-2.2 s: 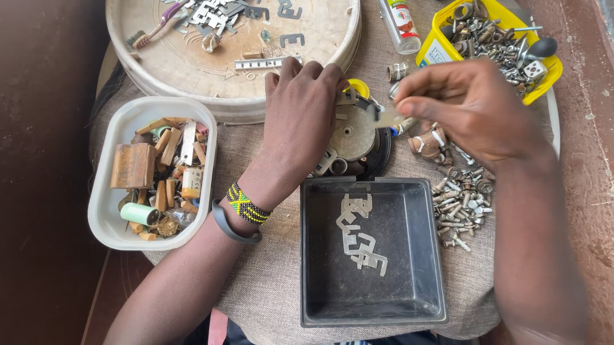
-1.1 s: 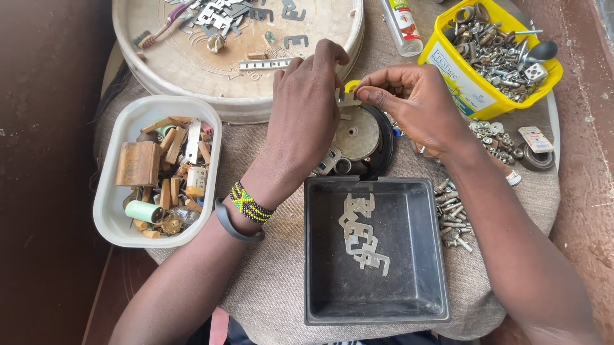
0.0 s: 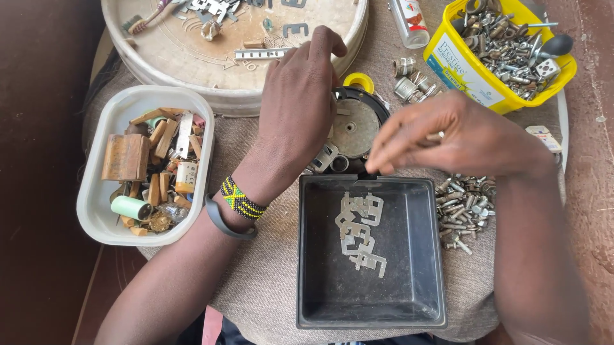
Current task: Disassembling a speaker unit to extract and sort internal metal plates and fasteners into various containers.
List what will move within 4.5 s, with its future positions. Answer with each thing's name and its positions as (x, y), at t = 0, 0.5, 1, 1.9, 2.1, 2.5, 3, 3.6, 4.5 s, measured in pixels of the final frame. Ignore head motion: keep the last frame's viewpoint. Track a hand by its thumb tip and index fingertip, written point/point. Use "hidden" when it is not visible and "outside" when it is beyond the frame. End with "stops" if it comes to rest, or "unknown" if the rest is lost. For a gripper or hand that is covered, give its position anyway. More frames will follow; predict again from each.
small metal ring: (340, 163) (340, 163) (340, 163) (340, 164) (340, 163) (360, 131) (362, 221) stops
left hand: (311, 97)/(337, 56) (320, 78)/(325, 61) (319, 80)/(326, 61) (327, 86)/(333, 88) (330, 83)/(330, 85) (327, 86)/(331, 86) (320, 88)/(330, 85) (320, 89)/(331, 68) (321, 83)/(326, 74)
right hand: (386, 172)/(370, 167) (335, 110)/(336, 99) (353, 95)/(357, 84) (354, 170)/(344, 164) (352, 164)/(344, 163) (365, 132)/(359, 123) (387, 190)/(373, 183) (342, 90)/(340, 85) (397, 82)/(393, 74)

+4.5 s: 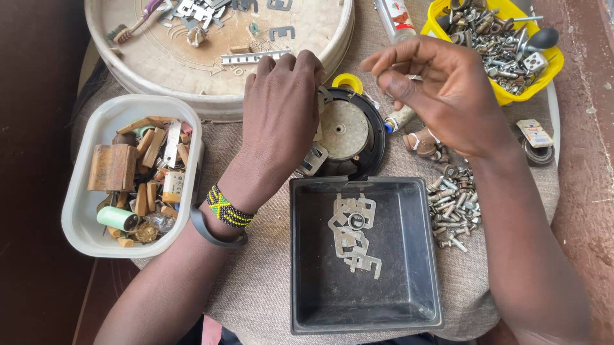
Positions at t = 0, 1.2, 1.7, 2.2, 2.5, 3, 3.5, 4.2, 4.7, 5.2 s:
grey E-shaped metal plate: hidden hidden hidden (372, 141) (373, 218) (370, 225) stops
grey E-shaped metal plate: hidden hidden hidden hidden hidden hidden (308, 133) (339, 110) (398, 173) (353, 208)
left hand: (307, 84)/(312, 75) (282, 115)/(312, 68) (308, 55)/(327, 37) (322, 58)/(327, 48) (328, 61)/(302, 80) (297, 61)/(278, 79) (280, 67)/(282, 70) (302, 68)/(285, 75) (337, 53)/(322, 71) (262, 102)/(275, 92)
right hand: (381, 81)/(376, 73) (397, 217)/(371, 207) (356, 81)/(356, 61) (387, 119)/(377, 124) (394, 206)/(364, 195) (314, 142)/(306, 111) (299, 148)/(297, 128) (343, 95)/(341, 82) (400, 155)/(386, 151) (363, 115)/(354, 110)

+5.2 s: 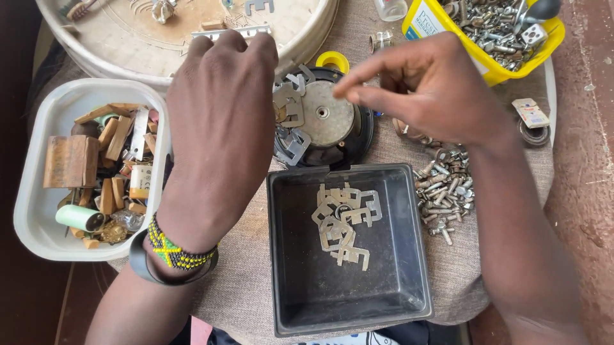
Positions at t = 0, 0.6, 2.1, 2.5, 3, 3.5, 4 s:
small brass disc: (280, 113) hidden (288, 109) (312, 78) (391, 220) (353, 240) (353, 240)
left hand: (236, 84)/(250, 72) (294, 97)/(273, 79) (269, 102)/(261, 103) (304, 72)/(292, 70) (310, 50)/(303, 60) (265, 77)/(272, 73) (303, 67)/(294, 67)
right hand: (347, 96)/(337, 91) (316, 92)/(309, 82) (310, 120)/(291, 100) (307, 117)/(302, 83) (397, 215)/(386, 222) (338, 85)/(334, 74) (309, 95)/(305, 72)

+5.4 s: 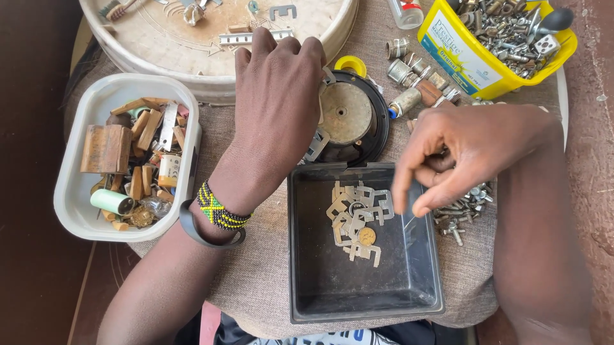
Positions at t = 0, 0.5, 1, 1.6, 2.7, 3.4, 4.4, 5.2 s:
silver E-shaped metal plate: (407, 224) (362, 222) (362, 222) (362, 222) (362, 222) hidden hidden hidden
grey E-shaped metal plate: hidden (317, 88) (316, 85) (324, 76) (386, 217) stops
grey E-shaped metal plate: hidden hidden hidden hidden hidden (313, 70) (412, 229) (376, 243)
left hand: (312, 73)/(309, 71) (285, 89)/(304, 67) (286, 93)/(295, 72) (281, 94)/(293, 69) (281, 92)/(294, 78) (308, 41)/(298, 23) (299, 82)/(321, 71) (363, 68)/(355, 53)
right hand: (419, 218)/(400, 217) (355, 74)/(346, 72) (320, 91)/(321, 81) (335, 65)/(334, 67) (381, 201)/(359, 195) (347, 74)/(344, 65) (416, 220)/(409, 218) (353, 71)/(353, 63)

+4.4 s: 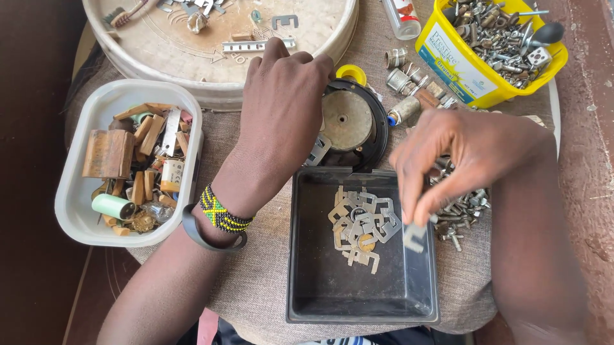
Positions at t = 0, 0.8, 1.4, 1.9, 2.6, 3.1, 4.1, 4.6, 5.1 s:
grey E-shaped metal plate: (414, 237) (378, 251) (378, 251) (378, 251) hidden hidden hidden hidden hidden
grey E-shaped metal plate: hidden (356, 82) (390, 221) (388, 247) (388, 247) (388, 247) (388, 247) (388, 247) hidden
silver E-shaped metal plate: (319, 149) (319, 149) (319, 149) (313, 153) (341, 136) (387, 223) (382, 228) (382, 228) hidden
grey E-shaped metal plate: hidden hidden hidden hidden hidden hidden (311, 153) (374, 135) (383, 228)
left hand: (302, 92)/(324, 81) (366, 79)/(359, 65) (325, 76)/(306, 78) (296, 94)/(307, 86) (292, 94)/(307, 90) (283, 94)/(303, 94) (298, 93)/(306, 90) (292, 92)/(306, 92) (275, 80)/(288, 84)
right hand: (419, 228)/(412, 226) (356, 82)/(355, 74) (406, 207)/(387, 205) (321, 158)/(318, 152) (335, 137)/(338, 132) (394, 219)/(383, 212) (318, 162)/(318, 156) (366, 124)/(361, 121) (377, 226)/(359, 215)

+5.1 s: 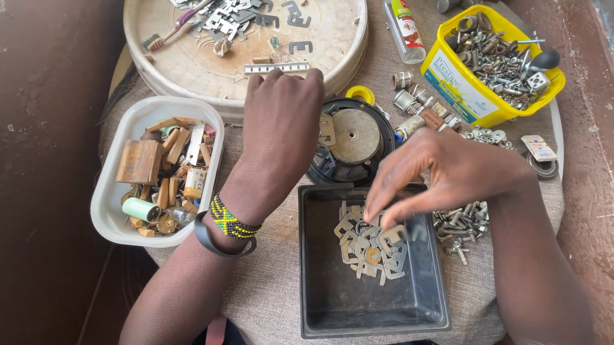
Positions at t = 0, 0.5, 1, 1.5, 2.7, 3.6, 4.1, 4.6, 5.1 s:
dark E-shaped metal plate: hidden hidden hidden hidden (337, 161) (355, 172) (371, 163) (378, 247) (378, 247)
left hand: (292, 98)/(304, 103) (297, 104)/(306, 108) (304, 113)/(311, 112) (303, 113)/(310, 108) (296, 112)/(311, 111) (296, 115)/(311, 112) (295, 118)/(313, 110) (293, 114)/(311, 109) (294, 112)/(307, 108)
right hand: (386, 233)/(369, 222) (336, 137)/(328, 113) (332, 142)/(329, 114) (342, 144)/(331, 120) (337, 162)/(348, 149) (366, 185)/(353, 170) (378, 170)/(373, 158) (387, 194)/(368, 165) (333, 129)/(328, 120)

